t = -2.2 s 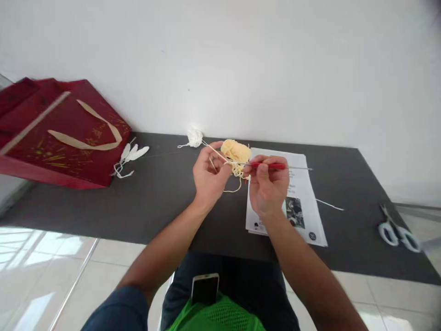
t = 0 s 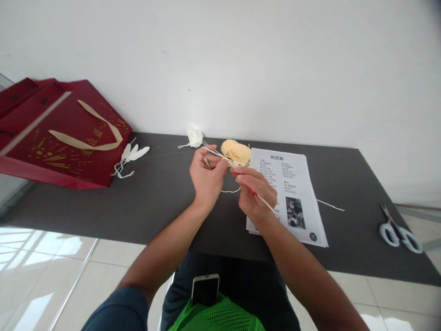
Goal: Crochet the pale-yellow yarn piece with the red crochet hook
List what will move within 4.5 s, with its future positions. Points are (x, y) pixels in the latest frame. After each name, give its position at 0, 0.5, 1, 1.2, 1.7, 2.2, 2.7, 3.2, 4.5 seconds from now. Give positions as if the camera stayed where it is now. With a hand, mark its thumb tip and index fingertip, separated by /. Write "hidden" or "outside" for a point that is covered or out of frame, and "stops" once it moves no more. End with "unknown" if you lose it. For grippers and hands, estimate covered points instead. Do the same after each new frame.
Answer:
red crochet hook: (248, 187) (251, 182) (254, 174) (255, 173) (258, 173) (272, 156) (256, 168) (255, 172) (264, 169)
pale-yellow crocheted yarn piece: (228, 163) (228, 163) (228, 161) (229, 162) (231, 166) (239, 171) (233, 166) (237, 166) (242, 170)
left hand: (226, 161)/(216, 148) (228, 158)/(221, 144) (226, 157)/(212, 141) (225, 158)/(213, 142) (228, 169)/(226, 146) (233, 175)/(242, 153) (234, 164)/(226, 148) (243, 169)/(232, 151) (246, 175)/(236, 153)
right hand: (238, 183)/(237, 179) (236, 176)/(234, 172) (243, 172)/(245, 167) (245, 172)/(247, 167) (247, 172)/(250, 167) (266, 152)/(264, 159) (248, 164)/(252, 162) (239, 167)/(246, 163) (247, 171)/(259, 167)

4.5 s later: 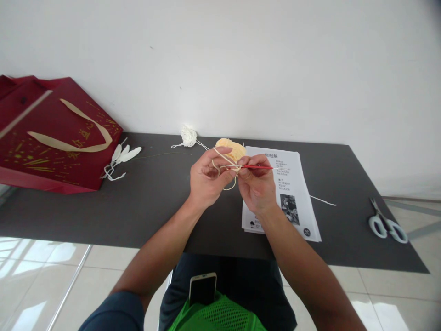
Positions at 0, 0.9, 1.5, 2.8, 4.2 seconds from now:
red crochet hook: (257, 167) (257, 161) (261, 162) (266, 166) (264, 168)
left hand: (239, 174)/(229, 151) (229, 162)/(219, 147) (229, 162)/(217, 147) (229, 162)/(218, 149) (228, 162)/(219, 152)
right hand: (240, 170)/(252, 166) (246, 160)/(248, 155) (252, 155)/(250, 159) (252, 161)/(253, 163) (247, 164)/(249, 164)

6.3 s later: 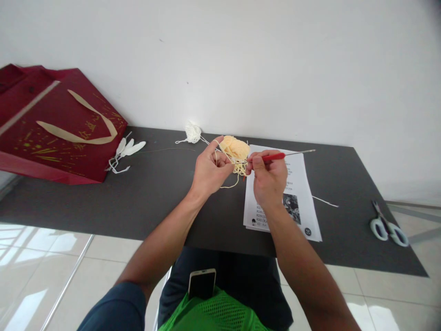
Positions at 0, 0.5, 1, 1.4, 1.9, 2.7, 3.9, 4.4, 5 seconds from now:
red crochet hook: (270, 157) (270, 157) (262, 159) (260, 160) (261, 162) (254, 168) (268, 158) (269, 158) (265, 157)
left hand: (235, 166)/(224, 137) (233, 170)/(232, 145) (235, 163)/(231, 147) (237, 160)/(227, 137) (234, 157)/(217, 130) (233, 153)/(225, 141) (232, 162)/(227, 140) (230, 171)/(235, 150) (225, 179)/(238, 163)
right hand: (255, 155)/(258, 158) (259, 154)/(261, 159) (252, 153)/(252, 156) (252, 153)/(250, 156) (256, 156)/(250, 154) (240, 163)/(240, 156) (253, 157)/(258, 157) (253, 159)/(259, 159) (254, 160)/(256, 161)

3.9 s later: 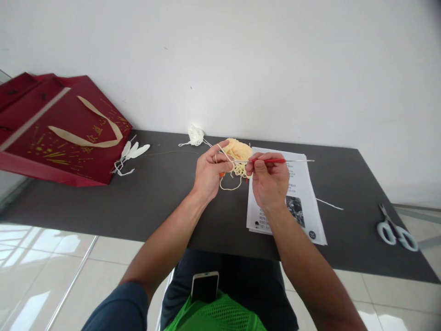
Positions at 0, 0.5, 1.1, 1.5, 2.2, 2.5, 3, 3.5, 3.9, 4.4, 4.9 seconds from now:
red crochet hook: (271, 161) (272, 160) (269, 159) (262, 160) (257, 162) (261, 162) (270, 165) (270, 168) (253, 182) (250, 183) (269, 166)
left hand: (235, 165)/(230, 142) (234, 173)/(238, 153) (228, 181)/(242, 165) (238, 167)/(235, 160) (239, 162)/(233, 144) (237, 162)/(231, 144) (236, 160)/(229, 143) (235, 160)/(228, 146) (232, 159)/(223, 145) (231, 155)/(226, 142) (238, 163)/(233, 145)
right hand: (256, 159)/(262, 159) (256, 162)/(262, 161) (257, 163)/(259, 163) (255, 156)/(254, 159) (252, 157)/(251, 159) (254, 159)/(255, 162) (258, 160)/(263, 162) (254, 164)/(261, 164) (241, 176)/(240, 172) (237, 175)/(235, 171) (252, 163)/(258, 163)

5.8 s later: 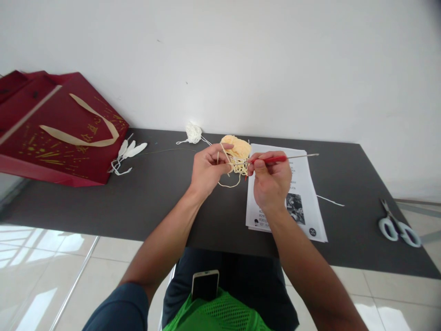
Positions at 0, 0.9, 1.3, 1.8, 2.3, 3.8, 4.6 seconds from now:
red crochet hook: (272, 159) (258, 157) (260, 159) (258, 161) (255, 168) (266, 159) (254, 158)
left hand: (233, 167)/(233, 148) (234, 158)/(227, 137) (235, 160)/(226, 134) (237, 158)/(230, 137) (231, 153)/(229, 140) (226, 168)/(234, 156) (237, 160)/(237, 147)
right hand: (256, 157)/(262, 158) (251, 153)/(252, 154) (250, 156)/(251, 157) (248, 159)/(250, 157) (241, 165)/(242, 157) (252, 159)/(259, 159) (248, 154)/(246, 156)

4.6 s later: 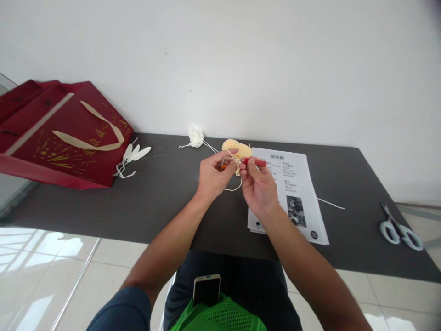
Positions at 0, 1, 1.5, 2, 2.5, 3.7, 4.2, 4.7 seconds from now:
red crochet hook: (256, 162) (255, 164) (258, 164) (257, 164) (259, 163) (265, 170) (249, 182) (259, 165)
left hand: (239, 163)/(239, 151) (237, 166)/(234, 148) (237, 163)/(233, 149) (237, 165)/(233, 150) (235, 163)/(233, 148) (231, 161)/(228, 151) (230, 160)/(223, 147) (233, 159)/(229, 146)
right hand: (250, 158)/(248, 160) (249, 161)/(249, 161) (250, 161)/(252, 161) (250, 160)/(251, 161) (251, 160)/(253, 162) (251, 167)/(257, 167) (237, 176)/(235, 172) (247, 164)/(249, 161)

